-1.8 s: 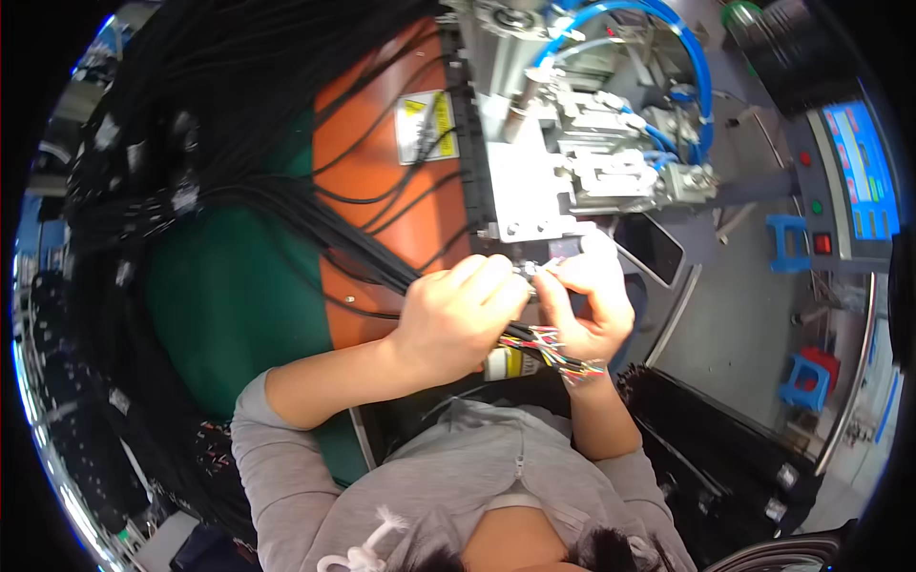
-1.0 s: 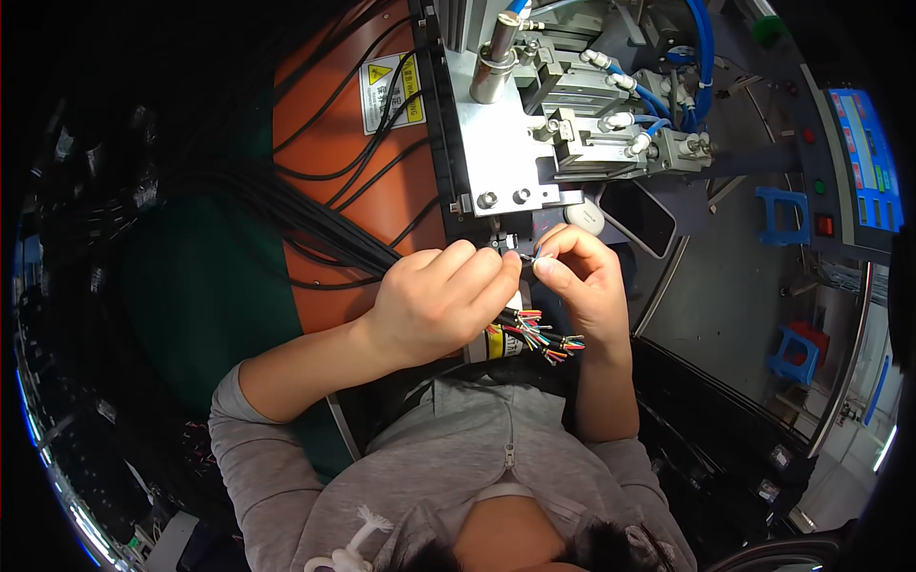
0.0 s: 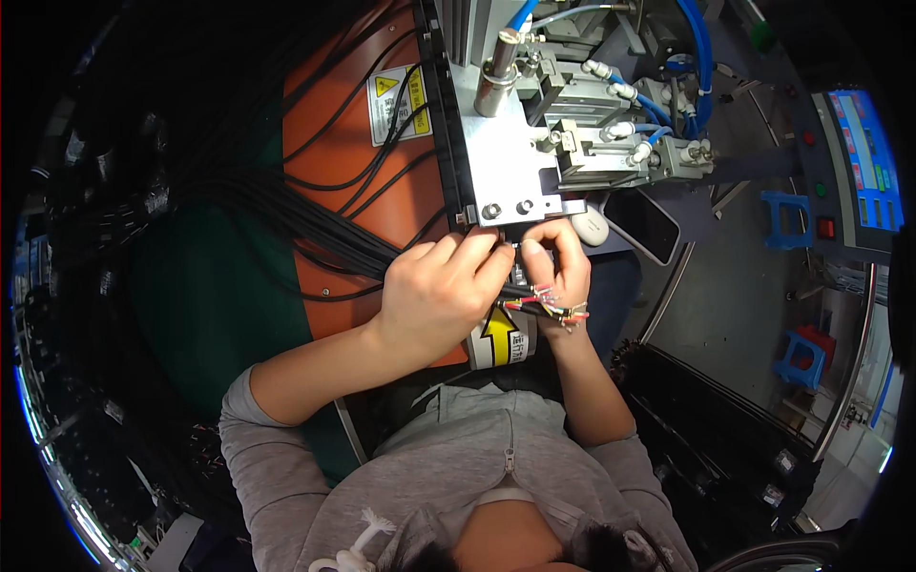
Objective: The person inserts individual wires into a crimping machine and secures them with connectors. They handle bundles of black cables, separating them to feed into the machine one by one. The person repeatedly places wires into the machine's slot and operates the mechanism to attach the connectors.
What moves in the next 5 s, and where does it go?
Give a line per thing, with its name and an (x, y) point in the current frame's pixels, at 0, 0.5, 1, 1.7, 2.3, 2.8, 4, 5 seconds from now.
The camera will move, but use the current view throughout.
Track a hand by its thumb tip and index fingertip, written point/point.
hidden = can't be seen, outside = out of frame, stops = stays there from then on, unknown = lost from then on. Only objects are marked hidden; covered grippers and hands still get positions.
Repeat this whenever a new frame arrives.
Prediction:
bundle of black cables with colored wire ends: (351, 247) (340, 222) (346, 215) (343, 222) (324, 228) (343, 243) (349, 250) (342, 243)
left hand: (485, 272)/(499, 248) (477, 274)/(481, 255) (499, 279)/(520, 243) (508, 284)/(522, 255) (491, 303)/(503, 276) (481, 293)/(510, 266) (485, 293)/(516, 266) (485, 277)/(499, 253)
right hand: (526, 241)/(530, 248) (518, 304)/(517, 281) (523, 308)/(518, 287) (543, 269)/(560, 259) (528, 258)/(535, 249) (539, 273)/(546, 270) (533, 262)/(540, 264) (527, 238)/(529, 244)

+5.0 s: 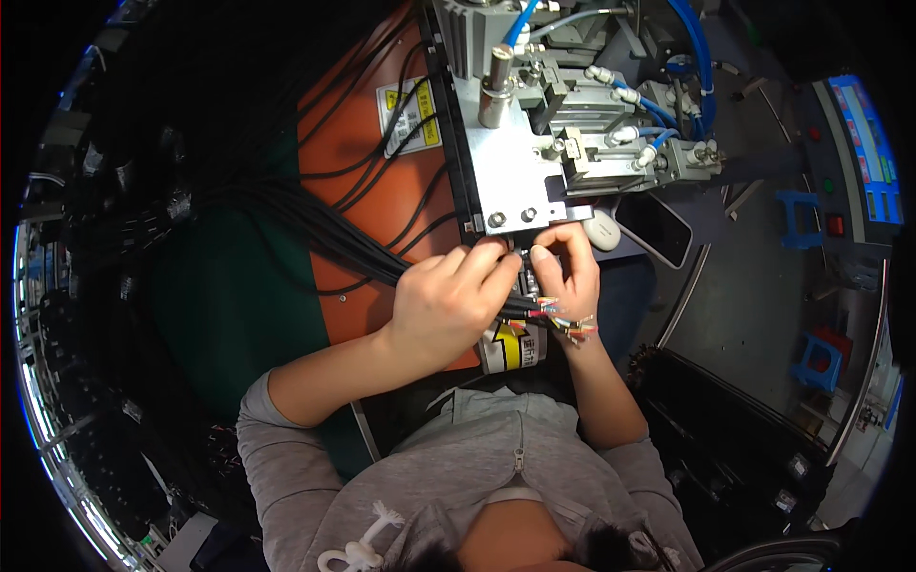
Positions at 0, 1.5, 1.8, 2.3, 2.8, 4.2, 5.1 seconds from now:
bundle of black cables with colored wire ends: (358, 252) (350, 235) (352, 234) (356, 235) (355, 238) (354, 234) (359, 253)
left hand: (496, 284)/(509, 260) (518, 295)/(520, 274) (520, 289)/(518, 272) (517, 291)/(523, 271) (507, 305)/(515, 278) (517, 297)/(518, 279) (496, 301)/(506, 280)
right hand: (538, 245)/(540, 251) (551, 291)/(562, 264) (555, 276)/(556, 270) (551, 274)/(556, 258) (541, 289)/(545, 270) (544, 272)/(550, 264) (536, 284)/(548, 282)

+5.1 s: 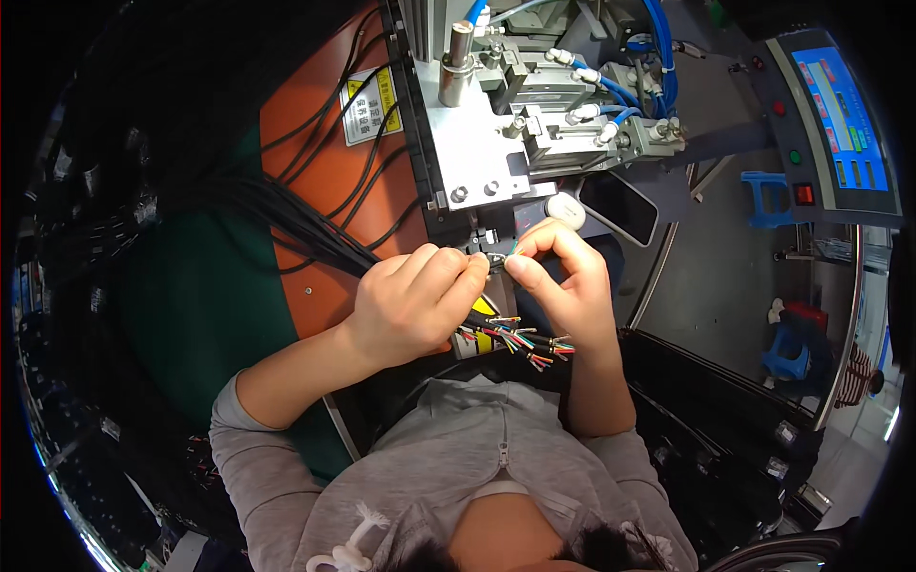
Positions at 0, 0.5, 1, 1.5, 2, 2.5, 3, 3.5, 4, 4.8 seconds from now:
bundle of black cables with colored wire ends: (326, 240) (332, 253) (328, 250) (322, 239) (320, 225) (312, 226) (307, 231) (319, 238) (326, 243) (333, 259)
left hand: (468, 281)/(477, 258) (462, 277)/(489, 243) (463, 270)/(480, 246) (453, 266)/(463, 249) (478, 268)/(481, 250) (486, 268)/(501, 243) (473, 295)/(488, 247) (474, 289)/(468, 261) (476, 284)/(476, 259) (464, 264)/(491, 239)
right hand: (507, 261)/(519, 259) (508, 235)/(513, 236) (503, 235)/(505, 243) (501, 224)/(503, 230) (501, 302)/(506, 274) (541, 242)/(546, 231) (503, 246)/(512, 234) (490, 251)/(511, 252) (498, 251)/(517, 249) (504, 241)/(510, 241)

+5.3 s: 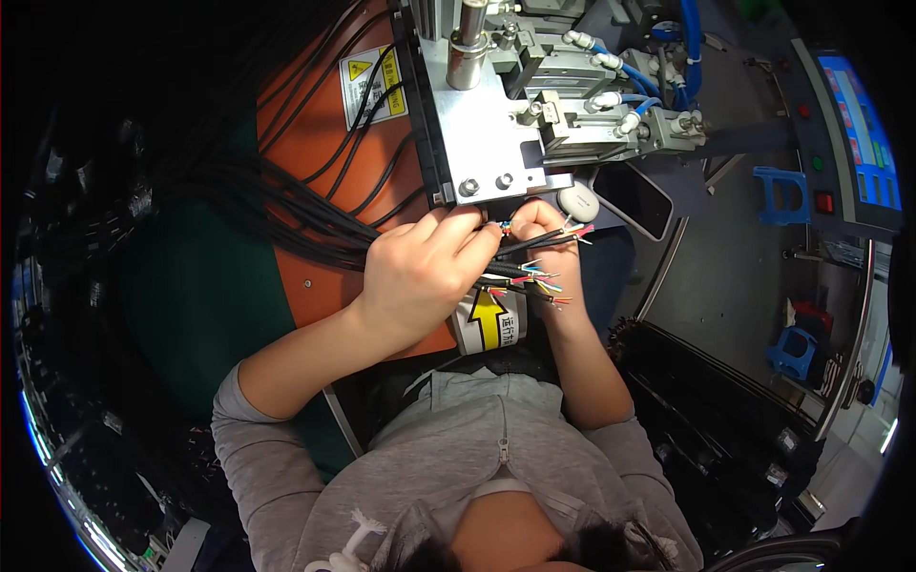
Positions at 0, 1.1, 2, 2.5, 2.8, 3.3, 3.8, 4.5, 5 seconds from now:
bundle of black cables with colored wire ends: (322, 233) (321, 237) (330, 232) (340, 243) (336, 243) (331, 226) stops
left hand: (472, 251)/(491, 225) (474, 297)/(499, 259) (481, 271)/(482, 262) (478, 268)/(506, 248) (466, 259)/(499, 233) (470, 255)/(489, 235) (452, 258)/(454, 256) (488, 277)/(482, 256) (483, 273)/(477, 260)
right hand: (512, 220)/(508, 230) (514, 275)/(516, 250) (511, 258)/(528, 247) (523, 235)/(529, 230) (515, 236)/(522, 236) (510, 226)/(508, 234) (508, 220)/(511, 225) (509, 261)/(528, 231) (499, 248)/(516, 233)

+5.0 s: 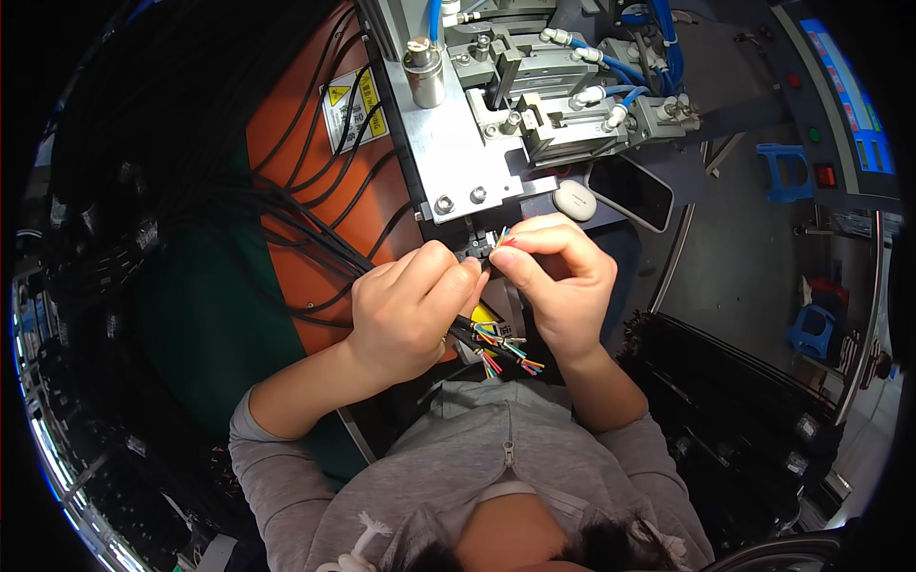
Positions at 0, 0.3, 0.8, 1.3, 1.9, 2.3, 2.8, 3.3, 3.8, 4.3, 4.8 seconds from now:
bundle of black cables with colored wire ends: (323, 246) (326, 247) (335, 255) (337, 257) (322, 242) (323, 243) (310, 228) (324, 240) (325, 244) (330, 251) (330, 254)
left hand: (477, 282)/(468, 271) (461, 284)/(475, 259) (469, 279)/(493, 251) (462, 271)/(486, 240) (455, 269)/(477, 239) (441, 271)/(440, 260) (471, 284)/(491, 247) (485, 288)/(483, 264) (471, 279)/(471, 264) (466, 279)/(495, 253) (462, 268)/(487, 241)
right hand: (489, 257)/(504, 241) (504, 259)/(520, 254) (513, 236)/(516, 235) (507, 234)/(512, 236) (498, 231)/(504, 223) (514, 227)/(518, 222) (513, 286)/(525, 266) (512, 279)/(528, 232) (498, 262)/(518, 247) (512, 242)/(516, 228) (506, 234)/(513, 235)

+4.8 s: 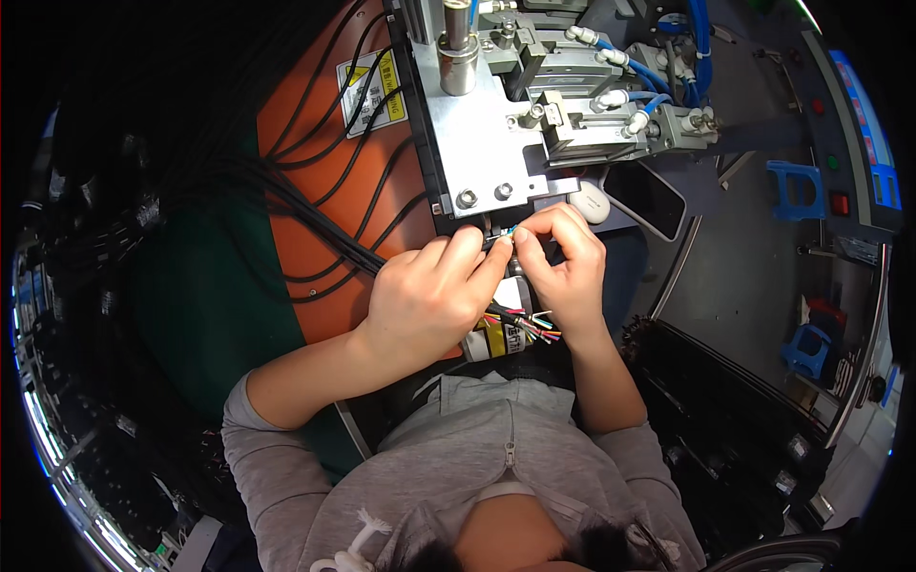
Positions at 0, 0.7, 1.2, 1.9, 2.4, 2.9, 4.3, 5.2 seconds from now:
bundle of black cables with colored wire ends: (338, 240) (325, 227) (329, 218) (332, 223) (330, 224) (334, 243) (334, 216) (325, 221)
left hand: (473, 264)/(502, 238) (455, 265)/(452, 249) (498, 289)/(502, 254) (492, 285)/(494, 264) (476, 286)/(498, 250) (475, 279)/(494, 243) (473, 269)/(479, 247) (495, 278)/(480, 266)
right hand: (520, 232)/(527, 233) (524, 238)/(535, 230) (514, 281)/(538, 257) (521, 256)/(539, 249) (527, 265)/(542, 264) (519, 235)/(526, 236) (491, 300)/(494, 290) (496, 274)/(508, 258)

